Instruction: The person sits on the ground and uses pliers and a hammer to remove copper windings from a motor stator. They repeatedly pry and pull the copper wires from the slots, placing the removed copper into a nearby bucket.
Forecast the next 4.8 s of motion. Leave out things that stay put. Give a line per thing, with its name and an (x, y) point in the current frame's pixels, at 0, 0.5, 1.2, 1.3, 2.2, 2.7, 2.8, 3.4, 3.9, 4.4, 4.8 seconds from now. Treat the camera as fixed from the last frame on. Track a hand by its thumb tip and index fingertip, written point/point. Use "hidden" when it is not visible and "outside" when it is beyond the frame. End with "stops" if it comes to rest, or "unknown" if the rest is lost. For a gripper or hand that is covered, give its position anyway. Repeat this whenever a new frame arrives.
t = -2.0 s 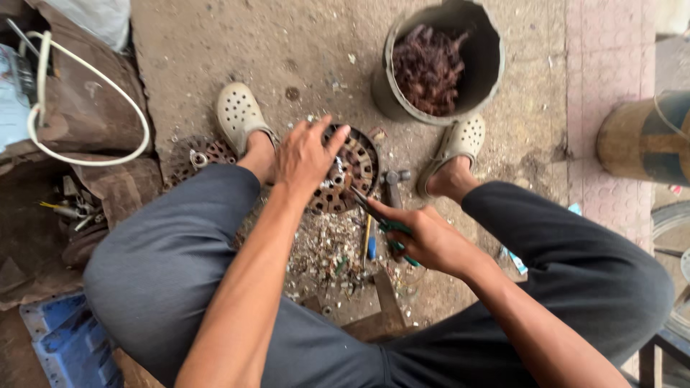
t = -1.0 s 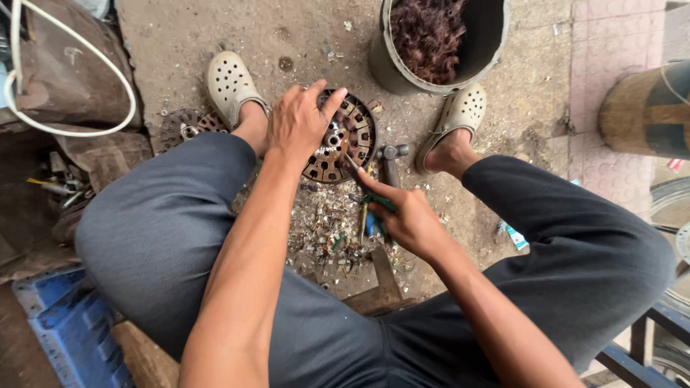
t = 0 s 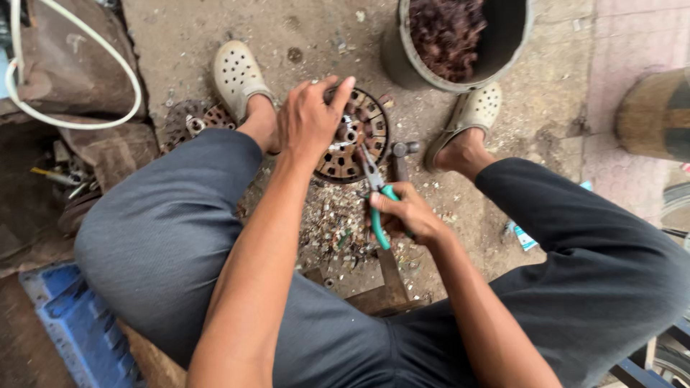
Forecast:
green-handled pliers: (378, 196) (383, 182) (390, 195) (390, 194) (393, 181) (408, 166) (408, 166) (375, 209) (420, 268) (475, 99) (473, 120)
small tuft of copper wire: (360, 152) (361, 152) (364, 156) (362, 157) (362, 154) (368, 149) (367, 150) (365, 165) (411, 215) (477, 56) (468, 87)
right hand: (371, 199)/(372, 209) (381, 201)/(392, 190) (392, 232)/(393, 210) (395, 235)/(390, 211) (396, 192)/(407, 181) (414, 182)/(420, 172) (411, 184)/(418, 172) (384, 204)/(369, 221) (411, 282)/(409, 292) (469, 137)/(487, 99) (467, 159)/(493, 125)

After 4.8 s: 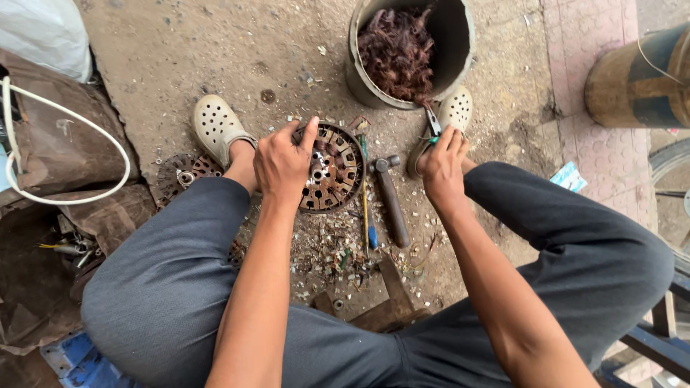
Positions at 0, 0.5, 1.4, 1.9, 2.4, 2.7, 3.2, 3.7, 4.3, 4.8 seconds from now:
green-handled pliers: (434, 129) (438, 118) (372, 228) (375, 211) (371, 196) (392, 196) (363, 201) (385, 260) (463, 86) (396, 208)
small tuft of copper wire: hidden hidden (331, 192) (331, 192) (331, 192) (331, 192) (327, 182) (365, 220) (475, 31) hidden
left hand: (315, 121)/(293, 123) (316, 124)/(294, 125) (315, 122)/(293, 125) (314, 121)/(294, 125) (315, 122)/(293, 124) (315, 121)/(297, 126) (313, 122)/(296, 129) (316, 120)/(297, 128) (316, 121)/(295, 124) (332, 128)/(307, 116)
right hand: (436, 166)/(454, 132) (447, 145)/(452, 108) (394, 263)/(371, 222) (402, 238)/(376, 195) (391, 210)/(367, 180) (421, 214)/(394, 175) (365, 215)/(364, 193) (387, 261)/(375, 267) (449, 111)/(462, 79) (401, 236)/(391, 216)

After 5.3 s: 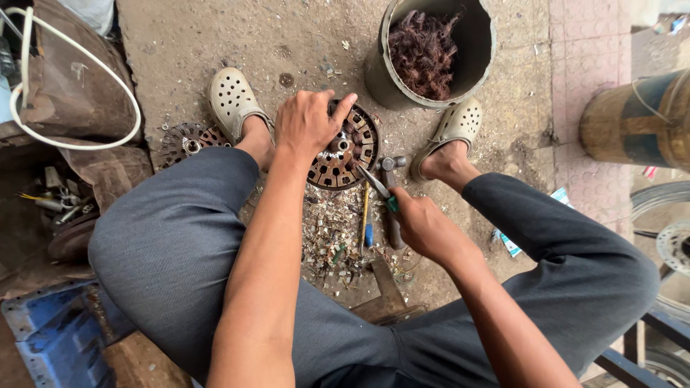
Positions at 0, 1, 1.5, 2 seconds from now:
green-handled pliers: (386, 195) (385, 187) (384, 182) (378, 181)

